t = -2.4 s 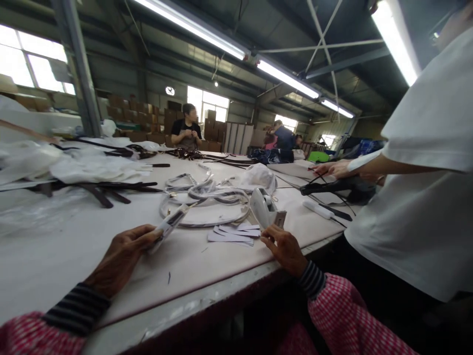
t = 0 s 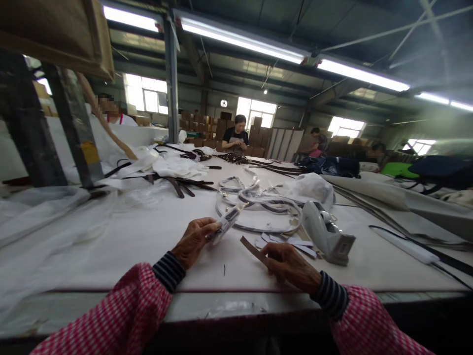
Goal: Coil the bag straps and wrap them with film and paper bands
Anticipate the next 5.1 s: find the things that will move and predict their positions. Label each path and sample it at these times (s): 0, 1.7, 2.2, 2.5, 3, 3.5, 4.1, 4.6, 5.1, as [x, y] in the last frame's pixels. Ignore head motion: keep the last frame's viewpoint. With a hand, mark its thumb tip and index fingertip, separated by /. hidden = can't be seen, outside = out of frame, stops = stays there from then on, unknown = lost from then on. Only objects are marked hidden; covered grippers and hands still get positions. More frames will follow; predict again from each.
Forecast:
grey film-wrapped bag strap with metal clasps: [225, 223] hidden hidden hidden [224, 222] [220, 223] [224, 221] [219, 220] [215, 227]
right hand: [265, 261]/[261, 263] [350, 227]/[350, 231] [353, 241]/[357, 249] [351, 249]/[363, 258] [255, 231]/[263, 240] [224, 224]/[231, 232] [222, 220]/[230, 232] [233, 227]/[223, 224] [227, 233]/[217, 223]

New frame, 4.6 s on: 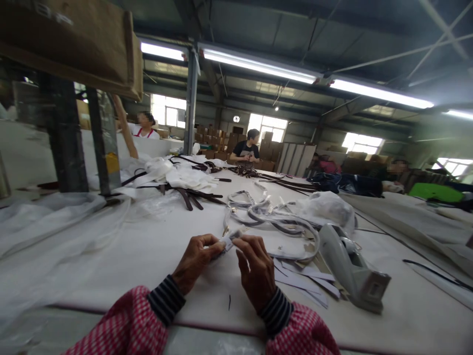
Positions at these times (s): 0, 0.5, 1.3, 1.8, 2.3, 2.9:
grey film-wrapped bag strap with metal clasps: [228, 241] [223, 249] [215, 264] hidden hidden hidden
left hand: [228, 243]/[222, 254] [228, 254]/[225, 258] [208, 279]/[207, 278] unknown
right hand: [243, 251]/[233, 246] [236, 256]/[225, 244] [228, 266]/[225, 240] [227, 268]/[223, 255] [229, 263]/[225, 268] [218, 270]/[230, 278]

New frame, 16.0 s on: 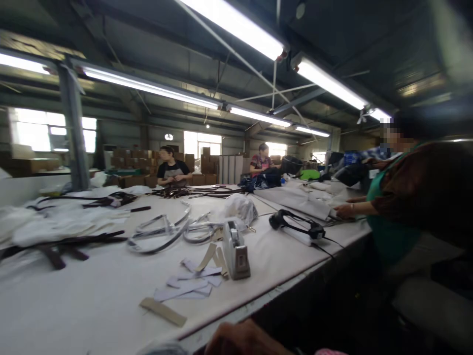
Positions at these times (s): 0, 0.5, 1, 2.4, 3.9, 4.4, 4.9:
grey film-wrapped bag strap with metal clasps: [164, 349] [100, 329] [3, 310] outside outside outside outside
right hand: outside [119, 345]/[126, 311] [15, 306]/[18, 305] [81, 337]/[81, 336] outside outside outside

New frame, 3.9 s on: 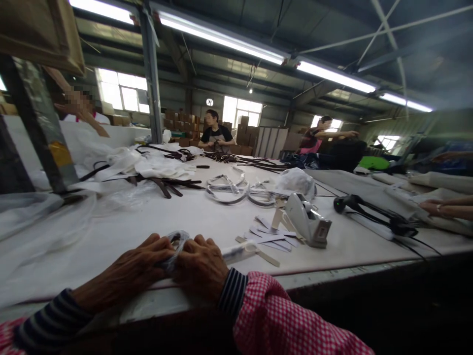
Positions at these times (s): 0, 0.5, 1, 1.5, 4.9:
grey film-wrapped bag strap with metal clasps: [178, 248] [178, 247] [176, 248] [181, 253] [213, 235]
right hand: [170, 272]/[177, 263] [169, 268]/[173, 265] [173, 267]/[176, 252] [221, 267]/[223, 264] [255, 232]/[252, 223]

